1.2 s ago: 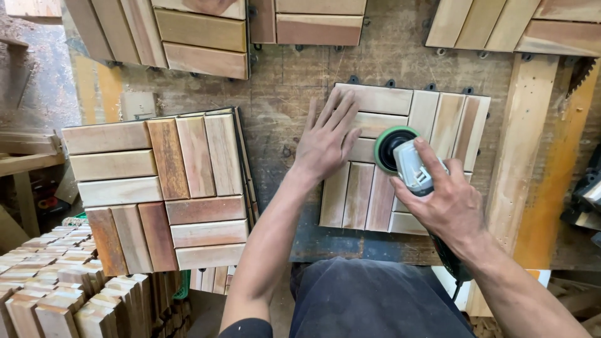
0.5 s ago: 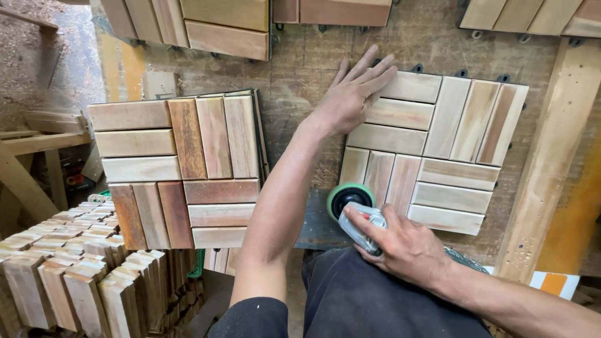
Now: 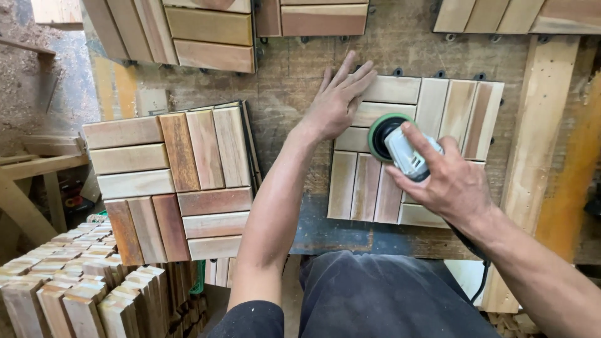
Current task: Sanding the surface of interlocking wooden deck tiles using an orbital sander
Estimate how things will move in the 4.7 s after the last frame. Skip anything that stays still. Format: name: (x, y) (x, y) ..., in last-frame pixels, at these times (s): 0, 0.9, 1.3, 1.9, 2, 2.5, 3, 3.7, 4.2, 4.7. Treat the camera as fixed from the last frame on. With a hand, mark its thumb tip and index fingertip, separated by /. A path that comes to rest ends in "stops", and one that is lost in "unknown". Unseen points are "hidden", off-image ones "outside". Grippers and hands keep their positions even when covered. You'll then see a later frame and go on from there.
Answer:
orbital sander with green pad: (408, 155) (491, 182) (437, 187) (483, 246) (472, 248) (404, 240) (481, 248) (511, 188) (534, 128) (515, 92)
left hand: (363, 95)/(376, 72) (388, 168)/(379, 123) (385, 188)/(376, 134) (389, 187)/(379, 139) (388, 186)/(378, 139) (392, 180)/(379, 138) (409, 210)/(394, 151) (417, 221)/(414, 167) (419, 218)/(417, 166) (419, 215)/(417, 165)
right hand: (390, 179)/(406, 122) (469, 193)/(507, 152) (414, 202)/(440, 164) (463, 251)/(501, 225) (452, 255)/(488, 228) (383, 250)/(407, 222) (456, 254)/(496, 230) (487, 187)/(527, 163) (509, 121)/(557, 93) (490, 86)/(538, 50)

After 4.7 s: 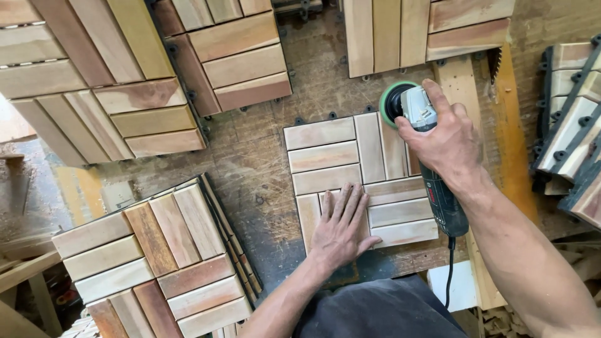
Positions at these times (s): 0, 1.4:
orbital sander with green pad: (422, 120) (304, 135)
left hand: (384, 239)/(368, 195) (369, 229)/(353, 199)
right hand: (400, 120)/(428, 83) (289, 149)/(298, 107)

